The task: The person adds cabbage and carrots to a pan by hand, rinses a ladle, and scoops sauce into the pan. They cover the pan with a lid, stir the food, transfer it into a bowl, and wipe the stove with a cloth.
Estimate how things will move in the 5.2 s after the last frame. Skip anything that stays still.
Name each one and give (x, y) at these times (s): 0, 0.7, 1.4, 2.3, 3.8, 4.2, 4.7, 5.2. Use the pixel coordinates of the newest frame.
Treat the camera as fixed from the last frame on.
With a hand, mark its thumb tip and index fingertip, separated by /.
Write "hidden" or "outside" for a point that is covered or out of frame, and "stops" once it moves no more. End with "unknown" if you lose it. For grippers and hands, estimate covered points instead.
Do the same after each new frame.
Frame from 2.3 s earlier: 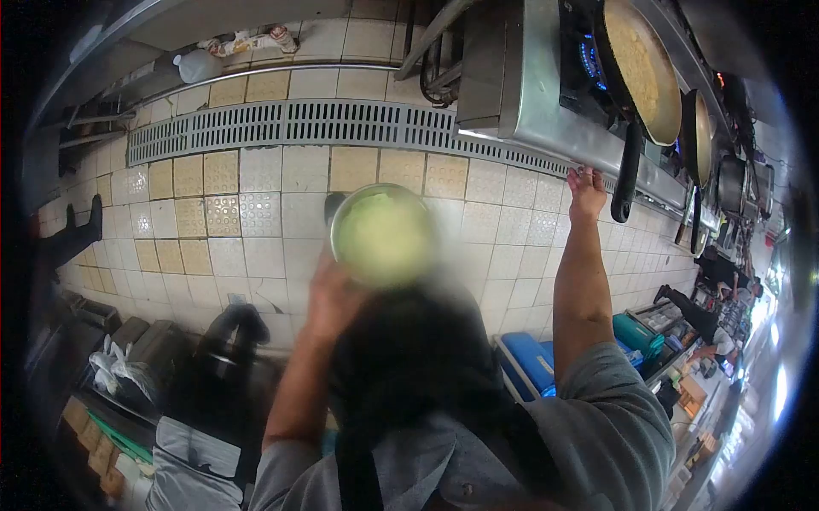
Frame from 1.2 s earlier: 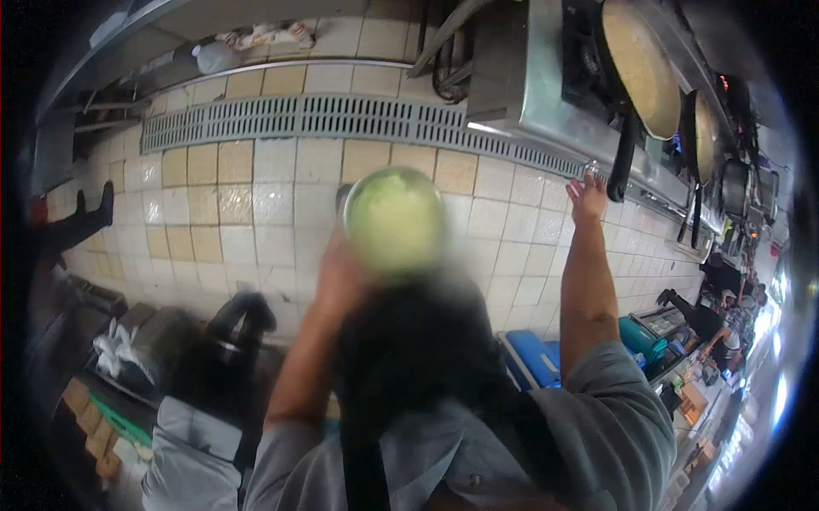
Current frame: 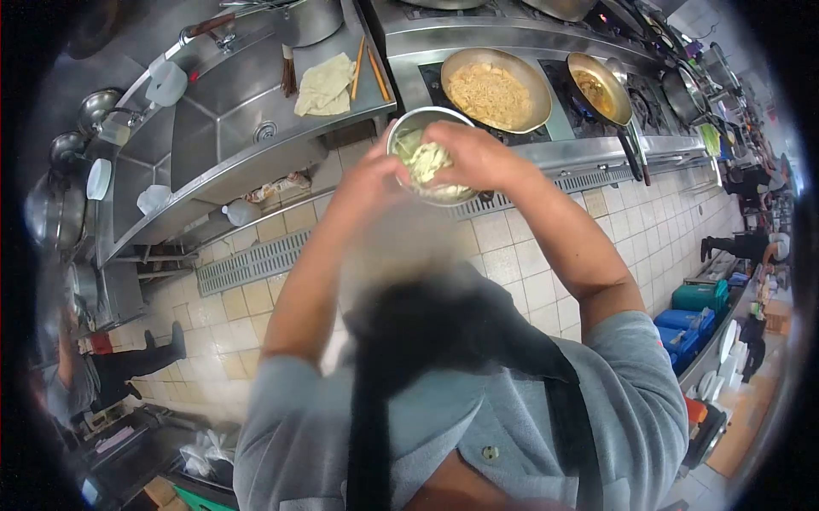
steel container of cabbage: (433, 156) (467, 104) (381, 153) (383, 164) (522, 407) outside outside outside
handful of sliced cabbage: (429, 161) (464, 69) (492, 109) (496, 108) (504, 106) stops
left hand: (407, 191)/(413, 169) (459, 135)/(444, 116) (382, 180)/(369, 170) (386, 196)/(372, 184) (483, 411)/(538, 390) (505, 449)/(536, 431) (538, 467)/(565, 452) (502, 488)/(528, 472)
right hand: (432, 177)/(428, 142) (475, 77)/(468, 59) (510, 82)/(513, 76) (521, 95)/(517, 89) (487, 473)/(503, 483) outside outside outside

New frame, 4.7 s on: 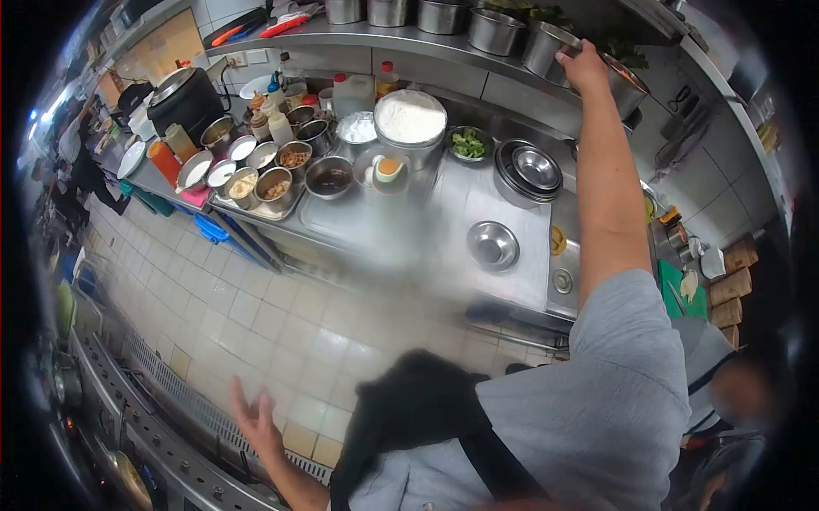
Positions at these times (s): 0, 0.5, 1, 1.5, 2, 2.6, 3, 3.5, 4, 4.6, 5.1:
handful of carrot strips: hidden hidden (632, 66) (507, 58) (151, 486) outside outside stops
left hand: (263, 393)/(236, 377) (321, 372)/(288, 361) (328, 380)/(295, 371) (316, 434)/(288, 430) outside outside outside outside outside outside outside
right hand: (561, 50)/(582, 40) (613, 65)/(619, 65) (639, 48)/(638, 43) (515, 59)/(495, 31) (144, 489)/(139, 483) outside outside outside outside outside outside

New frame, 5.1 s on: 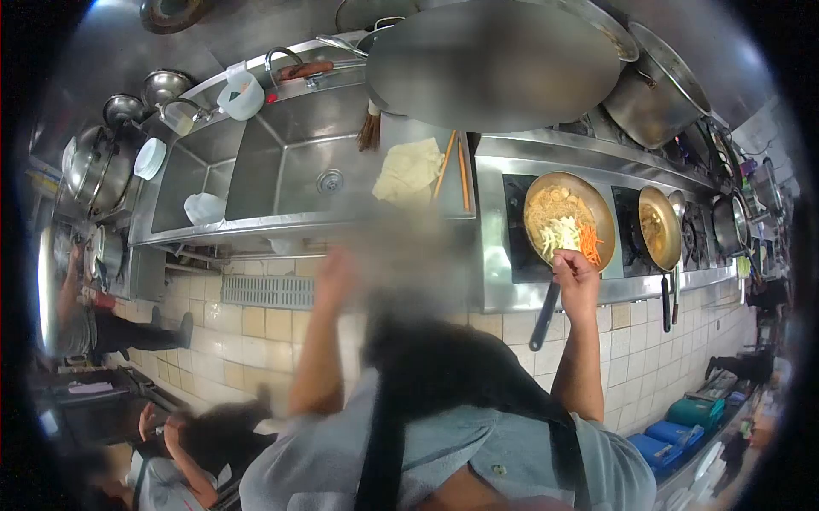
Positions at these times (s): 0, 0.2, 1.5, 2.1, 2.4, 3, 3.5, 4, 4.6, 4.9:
steel ladle with wooden handle: (339, 64) (339, 64) (404, 129) (343, 172) (314, 183) (332, 175) (443, 193) (475, 185) (386, 103) (394, 82)
left hand: (347, 258)/(342, 246) (293, 143)/(292, 136) (319, 76)/(323, 85) (318, 89)/(326, 92) (300, 122)/(304, 123) (305, 100)/(308, 99) (321, 69)/(333, 74) (326, 70)/(336, 76) (326, 66)/(339, 78) (331, 83)/(339, 91)
right hand: (557, 255)/(556, 251) (500, 243)/(500, 238) (384, 209)/(425, 202) (317, 188)/(342, 171) (289, 158)/(302, 156) (324, 177)/(321, 174) (474, 249)/(476, 243) (443, 258)/(486, 253) (339, 123)/(363, 105) (356, 91)/(370, 80)

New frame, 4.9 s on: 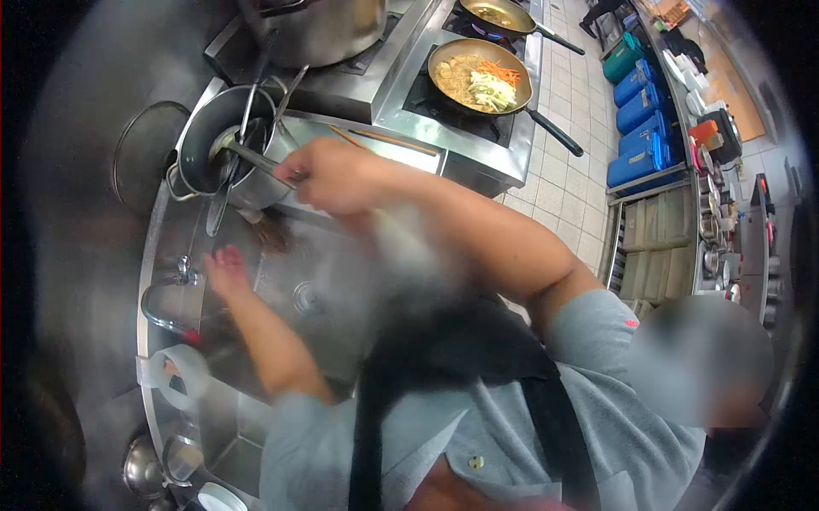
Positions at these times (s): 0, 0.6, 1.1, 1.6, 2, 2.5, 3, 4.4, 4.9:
red utility lighter: hidden hidden (769, 228) (769, 228) (767, 226) (738, 180) (682, 118) (593, 118) (601, 151)
left hand: (204, 254)/(213, 250) (506, 166)/(495, 162) (604, 134)/(599, 128) (567, 150)/(562, 150) (552, 173)/(547, 178) (520, 166)/(511, 168) (519, 125)/(507, 129) (514, 131)/(510, 132) (519, 125)/(513, 130)
right hand: (306, 191)/(287, 171) (601, 219)/(583, 211) (681, 220)/(667, 209) (742, 219)/(745, 219) (762, 228)/(769, 225) (768, 206)/(776, 205) (690, 127)/(686, 118) (602, 121)/(592, 122) (609, 153)/(604, 155)

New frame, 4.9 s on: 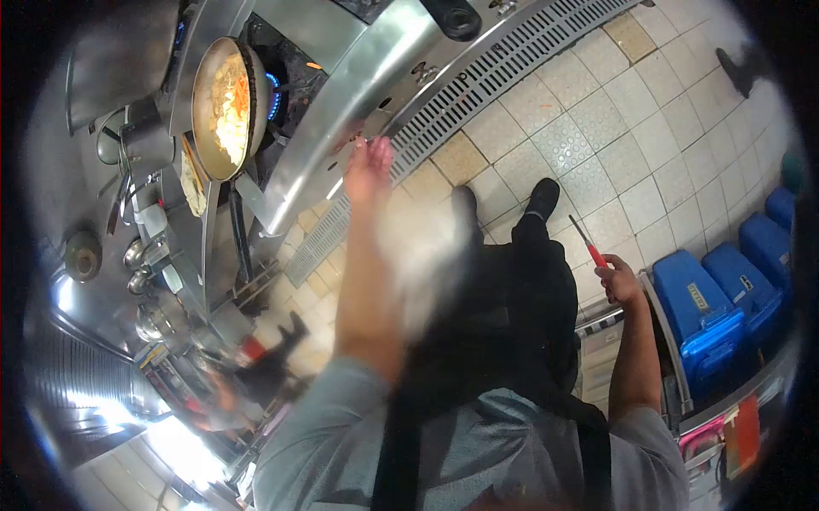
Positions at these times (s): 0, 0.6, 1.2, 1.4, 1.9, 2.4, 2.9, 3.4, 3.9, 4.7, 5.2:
red utility lighter: (592, 250) (595, 266) (604, 269) (617, 272) (627, 261) (534, 269) (433, 314) (361, 341) (352, 336) (342, 326) (350, 323)
glass lid with black knob: (119, 134) (119, 134) (119, 134) (119, 134) (119, 134) (119, 134) (114, 140) (129, 120) (127, 120) (129, 116) (68, 170)
left hand: (358, 138)/(366, 136) (357, 138)/(364, 138) (384, 177)/(381, 169) (381, 209)/(382, 193) (157, 202)/(164, 168) (125, 284)/(126, 264) (97, 185)/(100, 181) (119, 138)/(119, 137) (120, 134)/(113, 139) (127, 117)/(134, 119) (63, 189)/(68, 186)
right hand: (598, 267)/(599, 258) (597, 279)/(598, 270) (602, 277)/(603, 274) (615, 278)/(614, 278) (615, 268)/(619, 259) (531, 279)/(538, 269) (460, 322)/(464, 323) (353, 341)/(366, 339) (344, 335)/(357, 335) (332, 327)/(349, 326) (344, 325)/(355, 323)

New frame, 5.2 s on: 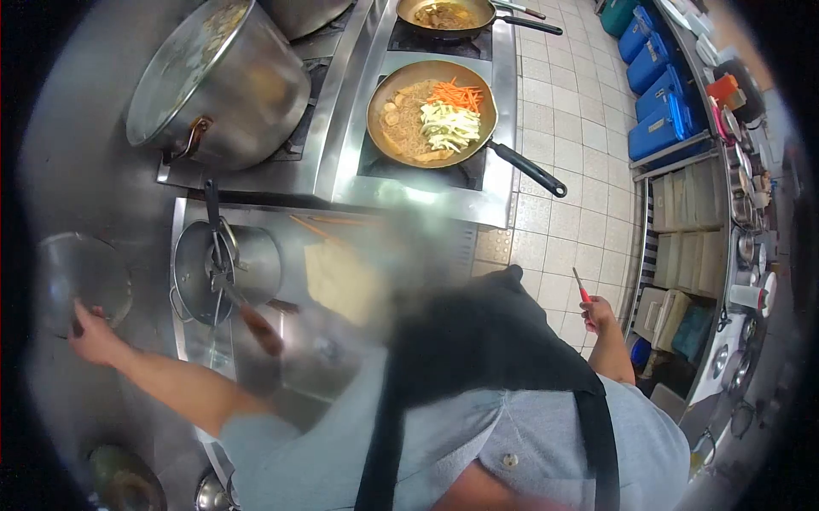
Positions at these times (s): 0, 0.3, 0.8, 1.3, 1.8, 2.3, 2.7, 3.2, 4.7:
red utility lighter: (584, 295) (597, 295) (634, 345) (655, 305) (772, 238) hidden hidden hidden hidden
glass lid with black knob: (82, 284) (119, 114) (419, 115) (435, 111) stops
long steel ladle with wooden grip: (514, 6) (514, 6) (514, 6) (514, 6) (514, 6) (514, 6) (514, 6) (514, 6) outside
frying pan with brown sauce: (445, 14) (445, 14) (445, 14) (445, 14) (445, 14) (445, 14) (445, 14) (454, 6) outside
left hand: (77, 292)/(84, 307) (99, 135)/(91, 129) (417, 104)/(394, 90) (427, 108)/(419, 93) (525, 41)/(502, 27) (578, 157)/(567, 152) (574, 173)/(566, 174) (521, 19)/(525, 22) (574, 185)/(576, 189)
right hand: (581, 303)/(583, 298) (596, 305)/(597, 300) (629, 345)/(630, 344) (652, 307)/(654, 304) (768, 240)/(772, 242) unknown

